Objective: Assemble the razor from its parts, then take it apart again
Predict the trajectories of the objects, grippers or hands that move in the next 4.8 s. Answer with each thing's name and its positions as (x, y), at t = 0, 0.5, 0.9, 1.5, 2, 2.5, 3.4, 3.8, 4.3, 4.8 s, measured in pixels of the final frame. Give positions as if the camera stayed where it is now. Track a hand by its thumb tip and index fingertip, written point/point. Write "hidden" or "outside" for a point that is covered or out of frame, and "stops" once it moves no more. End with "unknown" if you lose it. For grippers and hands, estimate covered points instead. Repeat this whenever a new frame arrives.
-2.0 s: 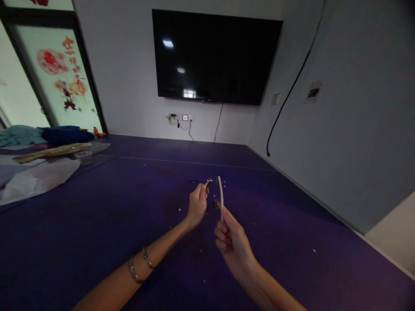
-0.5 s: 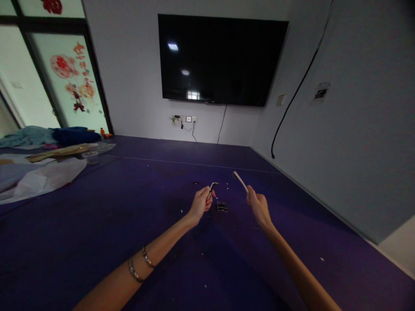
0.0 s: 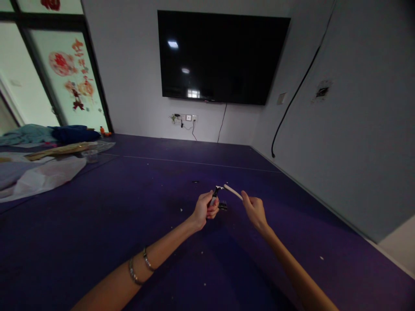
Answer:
white toothbrush: (235, 193) (236, 192) (238, 193) (234, 196) (233, 182) (233, 191) (233, 192) (231, 196) (233, 200) (236, 179)
left hand: (215, 190)/(215, 204) (215, 191)/(215, 206) (221, 198)/(215, 211) (225, 204)/(215, 214) (214, 191)/(211, 204) (213, 191)/(211, 205) (215, 193)/(212, 207) (214, 193)/(213, 208) (215, 193)/(213, 209) (212, 190)/(211, 204)
right hand: (242, 192)/(249, 208) (242, 192)/(250, 208) (243, 192)/(250, 208) (240, 194)/(247, 210) (239, 188)/(228, 202) (244, 188)/(259, 206) (244, 189)/(259, 206) (244, 189)/(258, 205) (245, 190)/(261, 205) (242, 187)/(241, 200)

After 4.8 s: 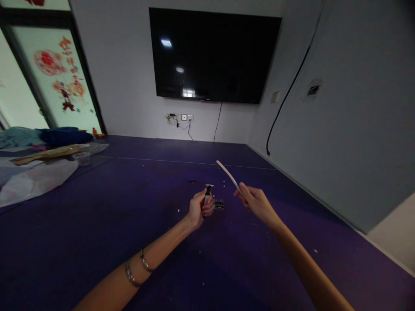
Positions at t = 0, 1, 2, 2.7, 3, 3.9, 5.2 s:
white toothbrush: (231, 178) (209, 213) (208, 213) (229, 167) (219, 181) (219, 187) (220, 186)
left hand: (209, 189)/(208, 203) (209, 189)/(209, 204) (208, 186)/(208, 202) (202, 185)/(208, 194) (205, 189)/(208, 195) (209, 196)/(211, 202) (210, 195)/(212, 204)
right hand: (238, 185)/(237, 198) (216, 223)/(212, 233) (216, 223)/(210, 232) (232, 178)/(228, 178) (227, 181)/(231, 192) (224, 187)/(232, 197) (225, 186)/(232, 197)

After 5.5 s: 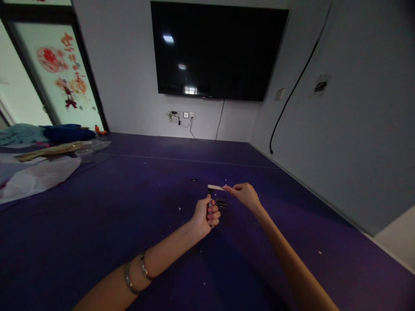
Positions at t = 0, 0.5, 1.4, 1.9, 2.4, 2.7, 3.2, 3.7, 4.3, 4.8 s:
black and silver razor handle: (210, 201) (209, 201) (201, 179) (200, 177) (203, 181) (207, 186) (209, 189) (208, 189) (206, 188) (209, 194)
white toothbrush: (220, 188) (222, 188) (229, 177) (208, 214) (210, 217) (210, 218) (212, 222) stops
dark razor blade cartridge: hidden hidden hidden hidden hidden hidden (220, 200) (220, 201) (221, 194) (220, 183)
left hand: (211, 196)/(212, 204) (210, 195)/(212, 202) (203, 173)/(204, 182) (202, 171)/(203, 180) (205, 175)/(206, 185) (208, 179)/(209, 189) (210, 182)/(210, 193) (209, 182)/(209, 193) (208, 181)/(208, 192) (209, 191)/(213, 194)
right hand: (225, 187)/(233, 197) (226, 186)/(233, 197) (230, 182)/(227, 188) (211, 209)/(214, 212) (213, 213)/(215, 215) (210, 212)/(213, 213) (223, 201)/(220, 199) (223, 201)/(221, 201) (228, 195)/(220, 193) (226, 187)/(223, 181)

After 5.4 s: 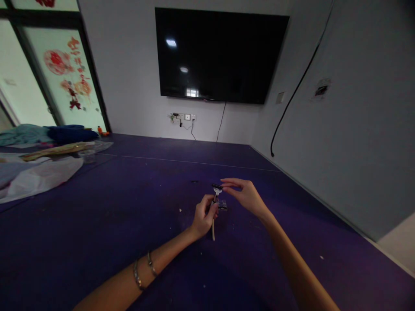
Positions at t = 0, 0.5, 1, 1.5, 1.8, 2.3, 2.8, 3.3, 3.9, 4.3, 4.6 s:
black and silver razor handle: (215, 199) (215, 199) (215, 199) (215, 198) (213, 198) (212, 190) (211, 189) (210, 191) (208, 208) (206, 209) (206, 212)
dark razor blade cartridge: (217, 187) (217, 187) (217, 187) (217, 187) (216, 186) (212, 178) (207, 176) (210, 177) (210, 199) stops
left hand: (218, 203)/(218, 202) (217, 203)/(217, 201) (217, 203)/(217, 201) (217, 202)/(217, 201) (216, 201)/(216, 201) (215, 190)/(214, 190) (215, 187)/(211, 186) (212, 185)/(206, 187) (180, 169)/(180, 176) (181, 171)/(181, 178) (184, 172)/(183, 179)
right hand: (224, 188)/(220, 181) (223, 188)/(219, 180) (224, 188)/(222, 183) (226, 187)/(226, 186) (226, 188)/(227, 187) (227, 183)/(227, 179) (207, 202)/(211, 201) (209, 202)/(212, 210) (207, 212)/(210, 222) (206, 213)/(210, 221) (211, 205)/(215, 214)

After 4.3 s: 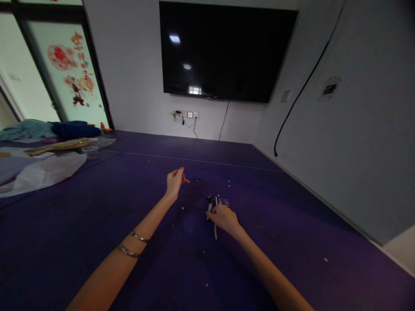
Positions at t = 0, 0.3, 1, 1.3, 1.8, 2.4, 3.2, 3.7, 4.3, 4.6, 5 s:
dark razor blade cartridge: (196, 180) (196, 180) (196, 180) (196, 180) (197, 179) (220, 186) (222, 197) (223, 198) (223, 201) stops
left hand: (184, 169)/(184, 176) (186, 170)/(185, 177) (191, 181)/(192, 181) (193, 181)/(193, 181) (194, 180)/(194, 182) (214, 189)/(215, 189) (218, 201)/(219, 198) (219, 202)/(221, 195) (218, 205)/(220, 206) stops
right hand: (208, 212)/(212, 219) (214, 203)/(217, 213) (237, 195)/(235, 203) (237, 195)/(235, 204) (237, 195)/(235, 203) (235, 196)/(233, 203) (228, 198)/(225, 196) (228, 198)/(226, 198) (227, 201)/(225, 201) stops

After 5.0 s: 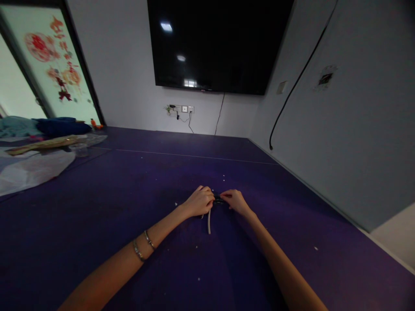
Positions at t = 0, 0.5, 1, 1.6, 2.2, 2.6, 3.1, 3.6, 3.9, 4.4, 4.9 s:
black and silver razor handle: (202, 216) (202, 216) (203, 203) (205, 195) (219, 189) (266, 208) (280, 217) stops
white toothbrush: (209, 218) (209, 218) (209, 218) (209, 218) (209, 218) (209, 218) (211, 212) (210, 211) (216, 204) (240, 214) (298, 217)
dark razor blade cartridge: (204, 193) (204, 193) (205, 192) (206, 185) (221, 178) (258, 190) (269, 201) stops
left hand: (213, 202)/(215, 203) (202, 197)/(197, 201) (210, 210)/(203, 208) (206, 201)/(203, 203) (218, 196)/(211, 198) (216, 208)/(210, 209) (213, 213)/(207, 213) (210, 213)/(207, 215) (214, 209)/(210, 212) (239, 225)/(232, 223) (215, 201)/(214, 189)
right hand: (222, 197)/(219, 197) (220, 198)/(216, 197) (223, 193)/(220, 193) (218, 189)/(218, 187) (218, 188)/(221, 186) (262, 202)/(260, 200) (277, 211)/(275, 214) (276, 210)/(273, 211) (243, 206)/(243, 202) (238, 207)/(238, 203) (289, 203)/(285, 204)

